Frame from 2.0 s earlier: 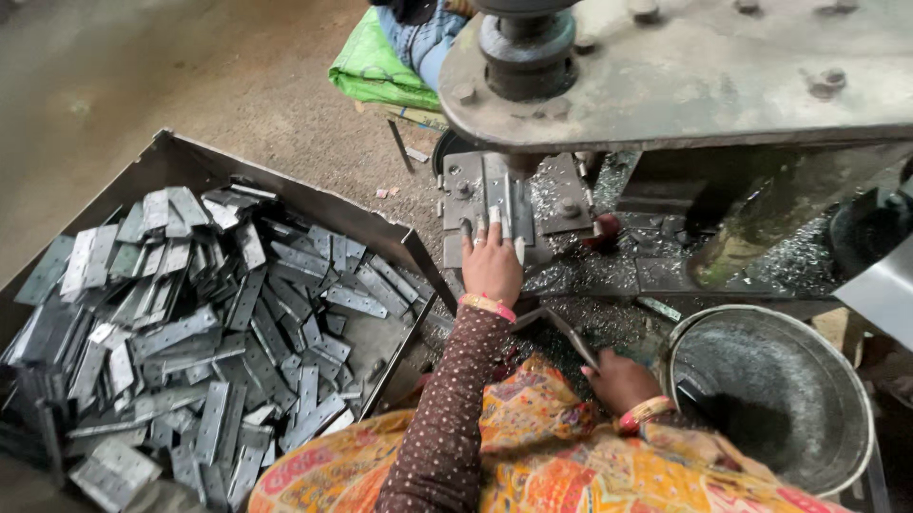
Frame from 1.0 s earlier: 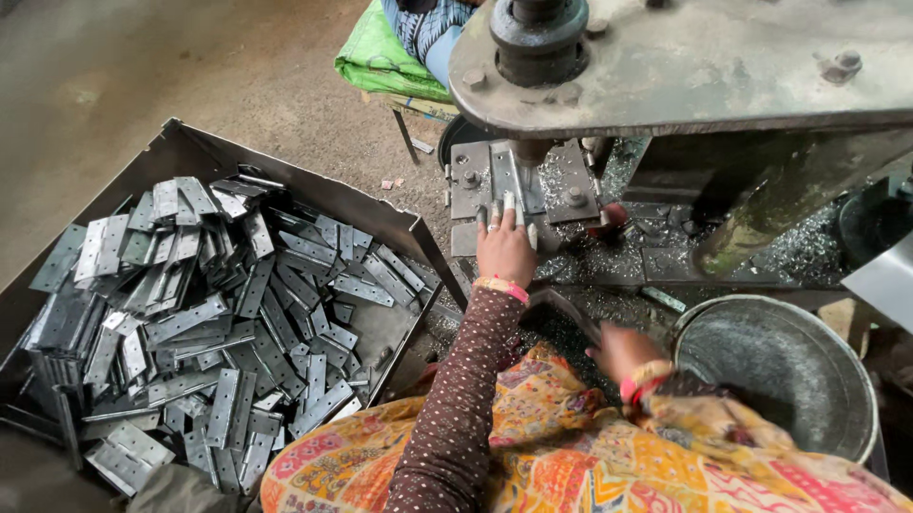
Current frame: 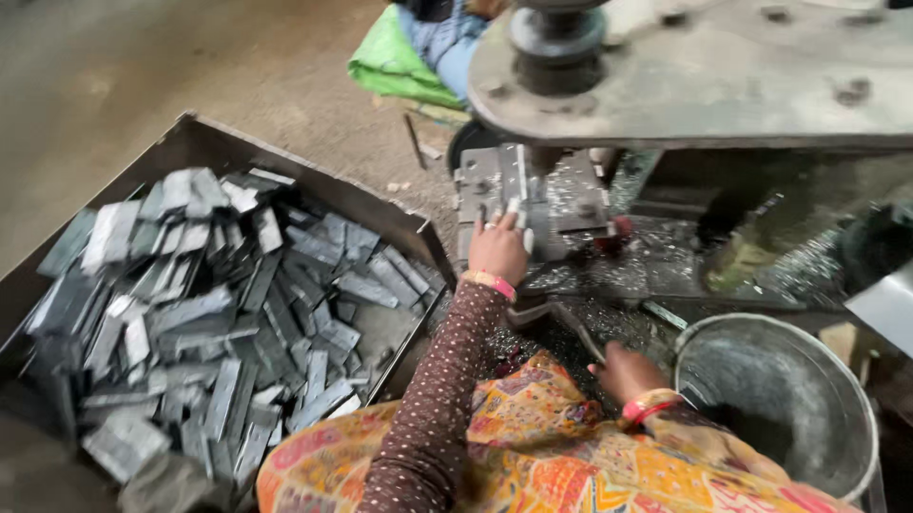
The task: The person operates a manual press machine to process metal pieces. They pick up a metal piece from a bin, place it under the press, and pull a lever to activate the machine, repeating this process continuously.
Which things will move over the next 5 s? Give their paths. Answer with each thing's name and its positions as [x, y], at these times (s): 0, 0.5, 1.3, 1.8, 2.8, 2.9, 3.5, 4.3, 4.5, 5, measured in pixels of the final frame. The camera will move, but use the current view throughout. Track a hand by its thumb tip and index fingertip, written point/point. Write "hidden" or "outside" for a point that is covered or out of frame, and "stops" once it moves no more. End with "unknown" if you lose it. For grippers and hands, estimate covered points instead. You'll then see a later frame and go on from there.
bent metal press lever: [569, 322] [586, 298] [591, 300] [573, 319] [576, 327] [577, 330] [575, 325] [580, 319] [573, 341] [589, 313]
steel hinge: hidden hidden [258, 337] [467, 235] [531, 225] [532, 228] [530, 212] [522, 189] [521, 194] [543, 254]
left hand: [526, 237]/[518, 240] [273, 321]/[259, 310] [271, 346]/[264, 341] [465, 246]/[469, 220] [538, 266]/[528, 262] [544, 266]/[528, 267] [539, 247]/[527, 242] [525, 234]/[521, 236] [520, 231]/[516, 234] [541, 289]/[536, 265]
right hand: [596, 369]/[618, 362] [613, 349]/[643, 340] [614, 350]/[644, 341] [599, 369]/[623, 359] [600, 382]/[621, 378] [601, 375]/[621, 367] [597, 369]/[619, 357] [596, 363]/[619, 357] [596, 375]/[616, 376] [600, 309]/[633, 282]

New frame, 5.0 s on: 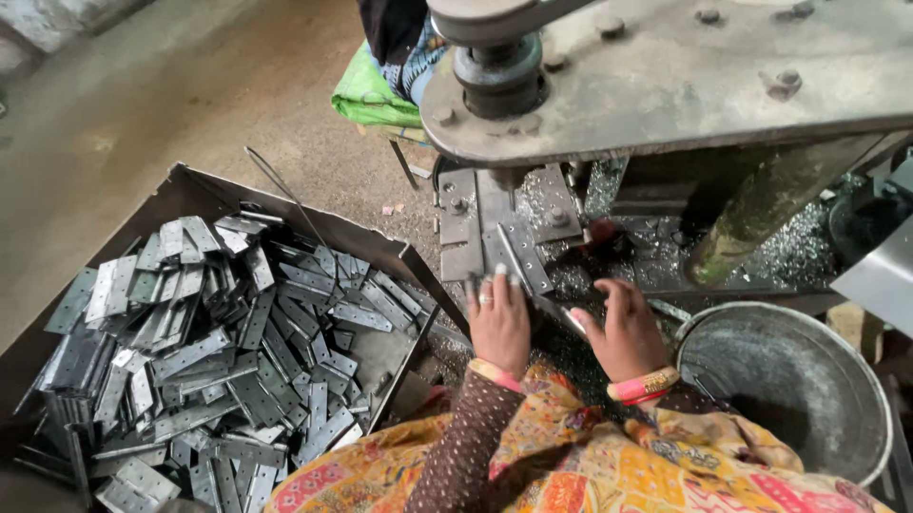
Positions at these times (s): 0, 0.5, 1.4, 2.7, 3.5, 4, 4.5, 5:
bent metal press lever: [562, 313] [561, 312] [563, 332] [560, 329] [572, 310] stops
steel hinge: [514, 259] [479, 246] [508, 232] [498, 203] [508, 185] stops
steel hinge: hidden hidden hidden hidden hidden hidden [234, 448] [252, 412]
left hand: [519, 294]/[512, 271] [508, 242]/[499, 228] [514, 268]/[505, 261] [506, 259]/[502, 249] [391, 301]/[396, 291] [292, 371]/[278, 364] [265, 414]/[240, 432] [272, 416]/[265, 419]
right hand: [573, 309]/[601, 280] [580, 313]/[595, 295] [589, 376]/[606, 369] [580, 370]/[603, 362] [600, 365]/[626, 356] [613, 361]/[638, 350] [609, 367]/[637, 356] [606, 366]/[632, 358]

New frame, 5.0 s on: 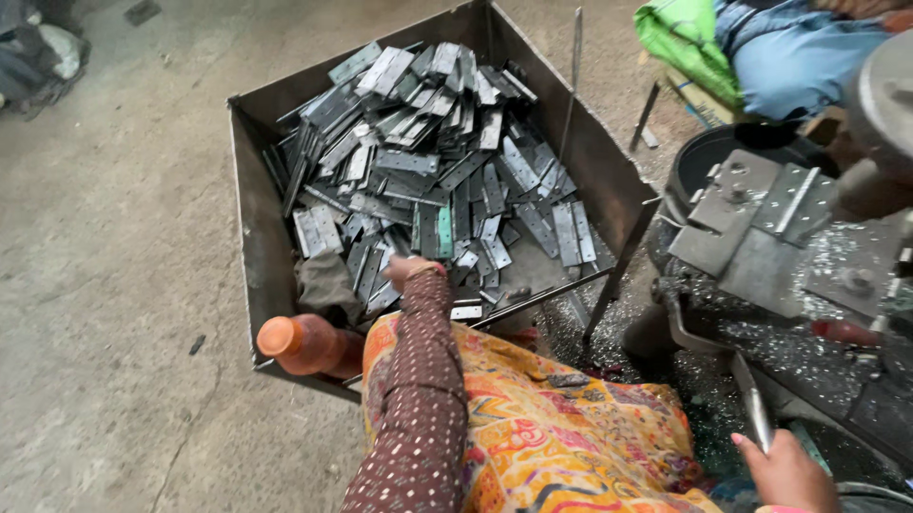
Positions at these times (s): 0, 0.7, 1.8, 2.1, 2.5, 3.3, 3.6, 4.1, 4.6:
bent metal press lever: [740, 368] [724, 368] [738, 378] [738, 375] [735, 380] [739, 373] [734, 379] [743, 372] [776, 366]
steel hinge: [397, 249] [700, 222] [783, 251] [776, 255] [777, 237] [783, 236] [789, 221] [797, 204] [782, 249]
left hand: [409, 263]/[401, 261] [664, 254]/[692, 225] [762, 291]/[753, 271] [753, 303]/[744, 285] [769, 280]/[746, 268] [766, 287]/[747, 276] [773, 271]/[755, 267] [766, 243]/[753, 246] [752, 299]/[759, 281]
right hand: [737, 435]/[769, 447] [729, 440]/[760, 449] [739, 440]/[767, 455] [739, 435]/[763, 443] [738, 439]/[769, 455] [738, 434]/[769, 441] [733, 439]/[758, 452] [744, 433]/[767, 447] [792, 396]/[835, 394]

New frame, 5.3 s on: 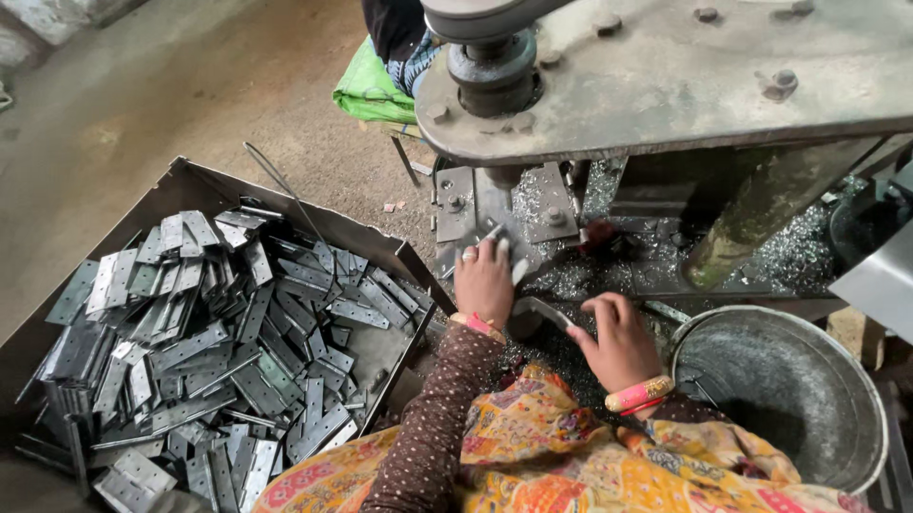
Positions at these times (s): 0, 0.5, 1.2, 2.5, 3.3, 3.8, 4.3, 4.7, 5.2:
bent metal press lever: [552, 313] [553, 320] [556, 318] [555, 331] [572, 325] [560, 325] [563, 334] [568, 328] [565, 316]
steel hinge: [482, 249] [502, 243] [495, 221] [490, 196] [499, 191] stops
steel hinge: hidden hidden hidden hidden [308, 330] [306, 286] [510, 248] [511, 238] [509, 230]
left hand: [508, 252]/[497, 232] [514, 267]/[497, 264] [498, 257]/[491, 251] [495, 241]/[494, 237] [332, 333]/[304, 320] [303, 307]/[293, 297] [527, 280]/[523, 255] [513, 276]/[508, 272] [518, 275]/[510, 267]
right hand: [571, 328]/[591, 306] [574, 363]/[593, 343] [577, 360]/[599, 355] [582, 375]/[608, 378] [606, 376]/[629, 367] [589, 374]/[614, 367] [587, 379]/[610, 367] [590, 370]/[614, 365] [584, 358]/[607, 347]

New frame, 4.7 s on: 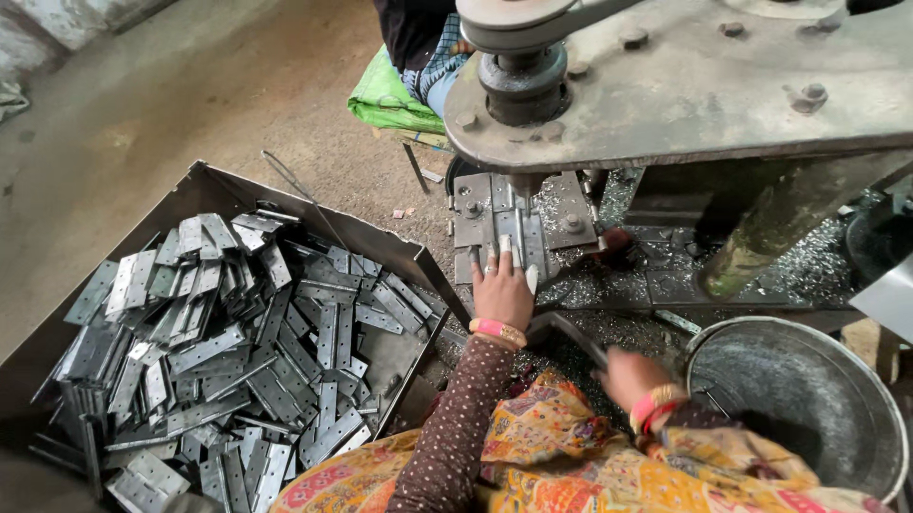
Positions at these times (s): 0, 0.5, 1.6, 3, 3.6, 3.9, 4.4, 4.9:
bent metal press lever: [572, 332] [570, 320] [567, 322] [567, 315] [570, 312] [571, 319] [566, 342] [572, 332]
steel hinge: [519, 241] [517, 233] [511, 222] [523, 258] [496, 252] [501, 254] [514, 244] [514, 220]
left hand: [520, 278]/[514, 274] [525, 278]/[516, 269] [517, 264]/[512, 257] [538, 301]/[531, 276] [520, 266]/[516, 243] [508, 279]/[481, 246] [522, 267]/[512, 262] [522, 251]/[509, 242]
right hand: [593, 374]/[616, 370] [587, 362]/[610, 351] [584, 367]/[609, 360] [582, 321]/[614, 288] [589, 325]/[618, 291] [581, 347]/[604, 317] [595, 379]/[615, 373] [593, 378]/[614, 366]

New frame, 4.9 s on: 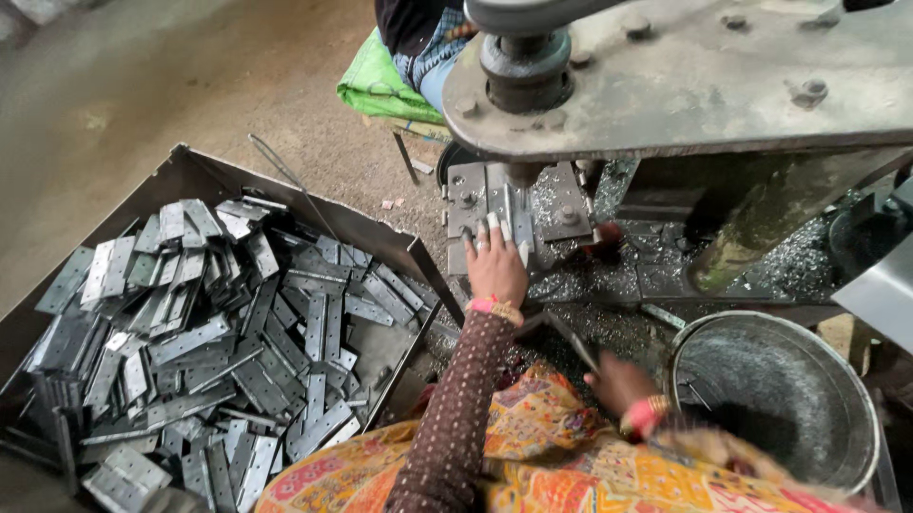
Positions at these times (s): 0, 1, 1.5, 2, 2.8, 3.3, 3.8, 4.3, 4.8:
steel hinge: [509, 217] [507, 204] [509, 201] [506, 192] stops
steel hinge: hidden hidden hidden hidden hidden [341, 301] [494, 256] [516, 239] [520, 242]
left hand: [518, 248]/[504, 239] [510, 250]/[507, 246] [507, 246]/[505, 242] [502, 236]/[500, 237] [352, 327]/[314, 315] [338, 320]/[334, 316] [497, 287]/[488, 264] [523, 274]/[513, 261] [523, 283]/[516, 275]
right hand: [583, 376]/[605, 365] [575, 356]/[597, 350] [577, 364]/[602, 353] [576, 360]/[598, 352] [603, 378]/[631, 373] [596, 379]/[621, 373] [588, 384]/[613, 374] [590, 376]/[617, 371] [586, 366]/[608, 359]

